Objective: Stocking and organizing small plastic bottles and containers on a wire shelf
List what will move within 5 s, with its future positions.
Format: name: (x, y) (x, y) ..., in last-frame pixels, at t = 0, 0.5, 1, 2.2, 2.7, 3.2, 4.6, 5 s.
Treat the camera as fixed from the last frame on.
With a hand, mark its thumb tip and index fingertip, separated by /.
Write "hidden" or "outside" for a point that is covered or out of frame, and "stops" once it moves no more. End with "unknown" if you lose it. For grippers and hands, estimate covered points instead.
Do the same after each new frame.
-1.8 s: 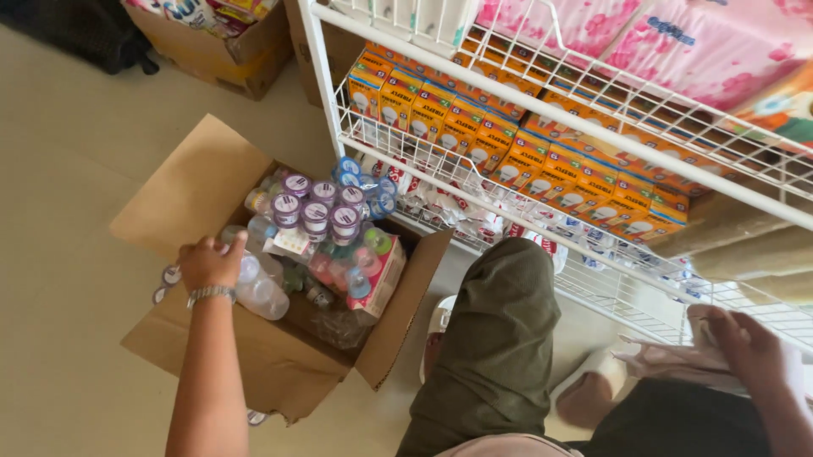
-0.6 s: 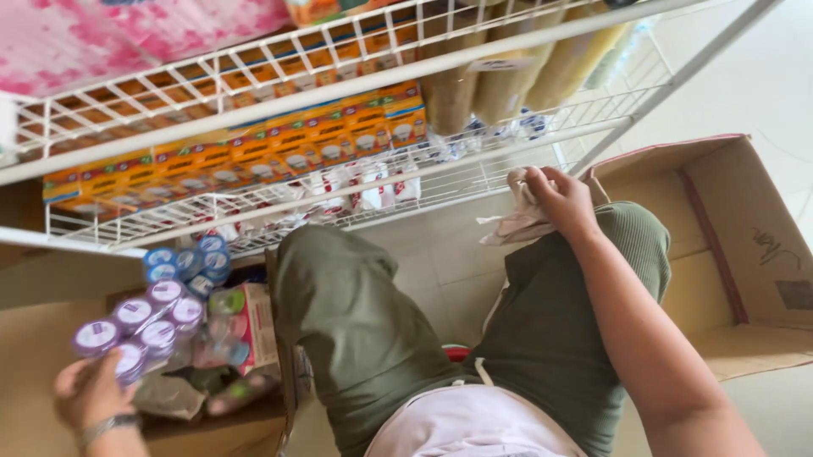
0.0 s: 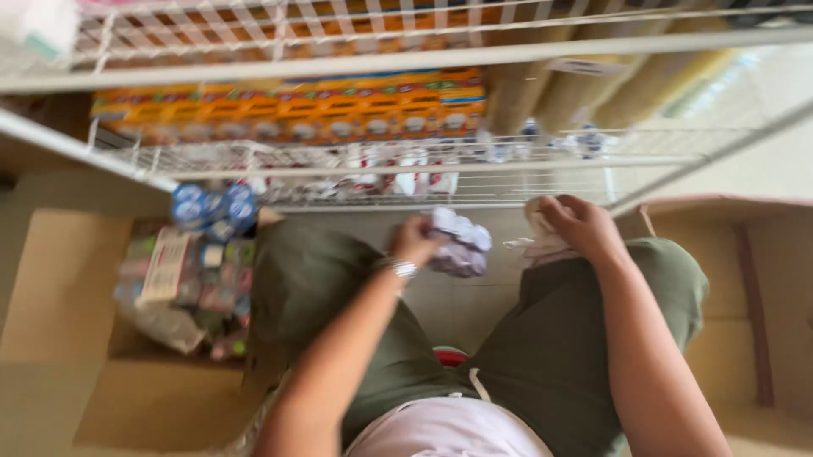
beige cleaning cloth: (544, 235) (564, 241) (543, 247) (551, 240) (550, 241) (549, 237) (561, 209) (582, 203)
pack of purple-lidded jars: (459, 242) (458, 271) (452, 267) stops
pair of small blue-lidded jars: (216, 241) (216, 241) hidden (208, 240) (181, 246) (177, 256) (441, 227) (440, 225)
left hand: (446, 241)/(433, 231) (442, 259)/(429, 243) (205, 258)/(203, 254) (223, 242)/(212, 262) (155, 237)/(192, 240) (158, 244)/(165, 245) (445, 238)/(433, 222) (445, 226)/(430, 222)
right hand: (543, 205)/(549, 208) (563, 206)/(573, 210) (551, 213)/(563, 217) (557, 212)/(572, 214) (556, 214)/(569, 216) (555, 214)/(566, 211) (561, 190)/(562, 189) (581, 189)/(582, 193)

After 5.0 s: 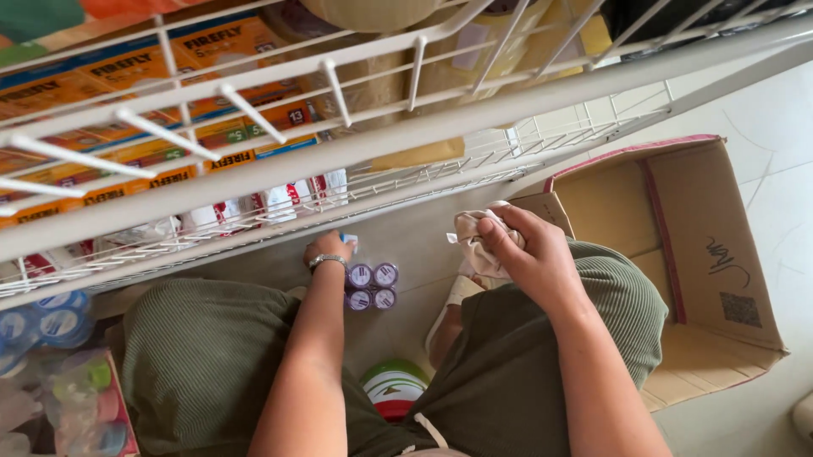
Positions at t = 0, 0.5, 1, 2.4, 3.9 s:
beige cleaning cloth: (480, 241) (482, 243) (479, 241) (456, 266) (517, 263)
pair of small blue-lidded jars: (347, 241) (355, 232) (375, 226) (371, 242) (371, 242)
pack of blue-lidded jars: (41, 325) (41, 325) (41, 325) (18, 323) (205, 362)
left hand: (353, 242)/(336, 237) (369, 241)/(348, 231) (387, 246)/(375, 235) outside/(18, 347) (141, 380)/(168, 337)
right hand: (475, 228)/(479, 225) (481, 225)/(484, 225) (482, 227)/(485, 216) (453, 237)/(471, 224) (517, 206)/(508, 182)

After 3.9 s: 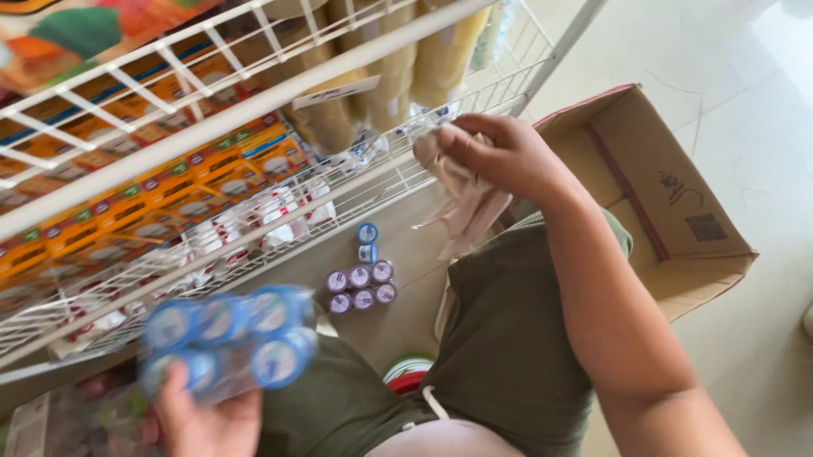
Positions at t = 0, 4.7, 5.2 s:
pack of blue-lidded jars: (229, 340) (423, 221) (423, 221)
left hand: (178, 367)/(195, 337) outside (114, 414)/(117, 439)

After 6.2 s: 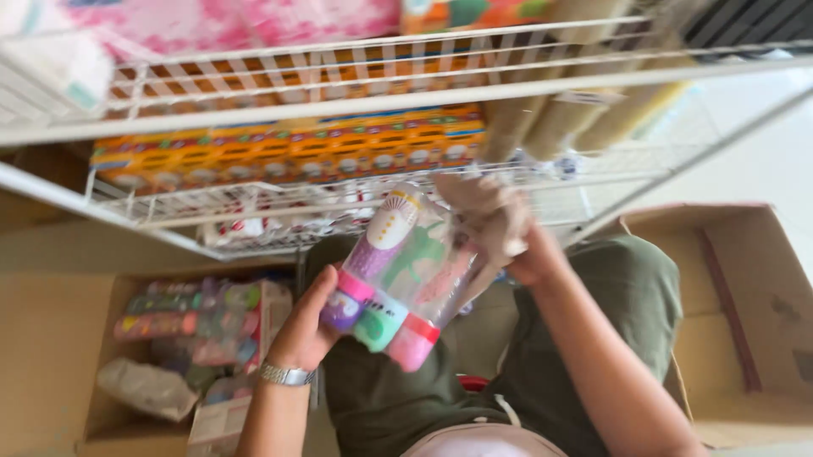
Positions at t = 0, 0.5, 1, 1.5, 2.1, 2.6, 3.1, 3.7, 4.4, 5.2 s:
beige cleaning cloth: (489, 226) (485, 236) (473, 227) (460, 213) (456, 265) (439, 232) (475, 217) (484, 249) (480, 240) (464, 282)
three-pack of baby bottles with purple, green and pink caps: (398, 277) (439, 270) (460, 284) (447, 283) (424, 264) (425, 281) (478, 272) (457, 280) (488, 275) (400, 251)
left hand: (326, 272)/(353, 269) (370, 236)/(380, 243) (394, 262)/(407, 249) (366, 268)/(394, 250) (350, 276)/(377, 262) (331, 276)/(352, 264) (416, 289)/(405, 263) (431, 302)/(408, 272) (442, 309)/(420, 266) (312, 253)/(349, 236)
right hand: (511, 206)/(491, 217) (455, 254)/(457, 272) (458, 230)/(449, 219) (462, 224)/(459, 206) (415, 289)/(405, 277) (476, 245)/(474, 234) (512, 228)/(497, 230) (444, 286)/(426, 273) (494, 220)/(485, 219) (429, 325)/(406, 281)

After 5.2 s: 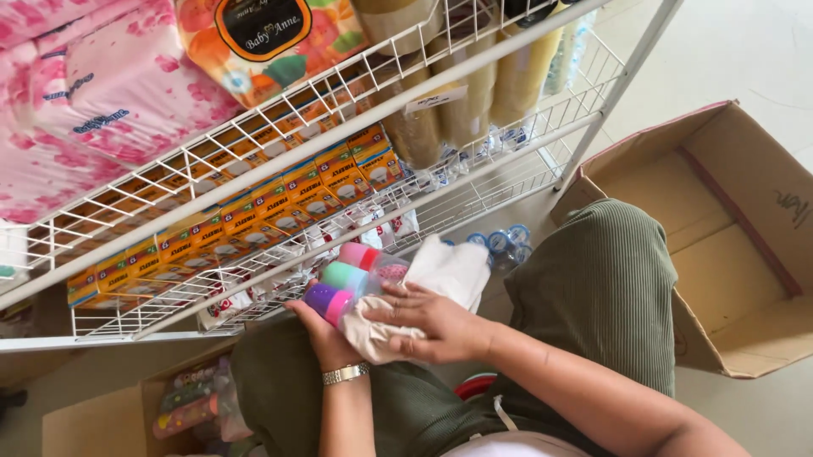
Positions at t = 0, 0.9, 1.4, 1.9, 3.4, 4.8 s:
beige cleaning cloth: (417, 294) (407, 288) (436, 242) (429, 274) (403, 235) (360, 288)
three-pack of baby bottles with purple, green and pink caps: (356, 286) (402, 281) (408, 286) (423, 322) (425, 324) (411, 320)
left hand: (291, 312)/(321, 283) (358, 311)/(370, 288) (426, 311)/(381, 268) (422, 325)/(394, 283) (395, 312)/(387, 295) (361, 283)/(373, 276)
right hand: (392, 347)/(364, 313) (378, 307)/(371, 279) (448, 226)/(436, 232) (396, 308)/(392, 301) (412, 245)/(405, 223) (365, 353)/(331, 291)

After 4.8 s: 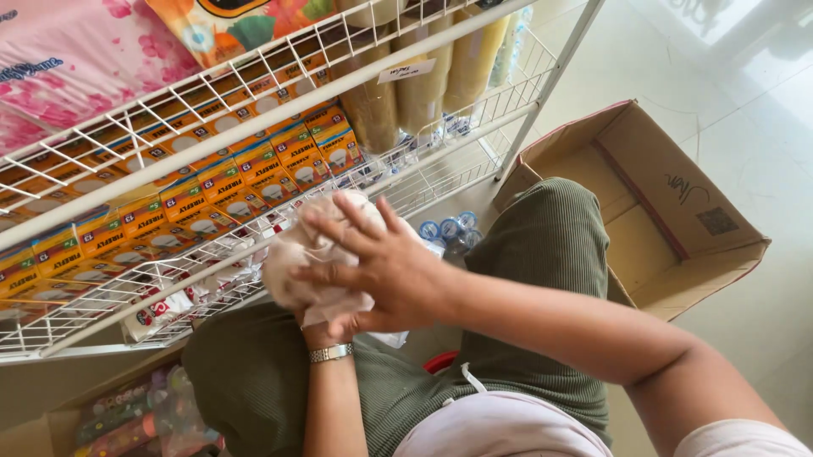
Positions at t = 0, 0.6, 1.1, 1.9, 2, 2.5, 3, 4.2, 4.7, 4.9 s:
beige cleaning cloth: (324, 260) (357, 231) (374, 235) (375, 262) (376, 248) (381, 209) (385, 224) (387, 236) (377, 236) (369, 250)
three-pack of baby bottles with purple, green and pink caps: (368, 305) (393, 308) (385, 304) (384, 293) (379, 283) (376, 275) (381, 270) (360, 279) (338, 276) (336, 279)
left hand: (315, 270)/(327, 263) (346, 275)/(342, 266) (392, 295)/(375, 278) (403, 288)/(377, 264) (399, 293)/(374, 267) (390, 299)/(364, 259) (385, 301)/(362, 263) (330, 277)/(305, 280) (303, 272)/(299, 281) (300, 271)/(299, 279)
right hand: (333, 328)/(293, 264) (347, 269)/(342, 265) (333, 255)/(354, 254) (381, 278)/(362, 260) (383, 257)/(369, 244) (387, 240)/(377, 211) (394, 208)/(383, 211) (392, 238)/(384, 223) (368, 275)/(351, 236) (363, 295)/(342, 258)

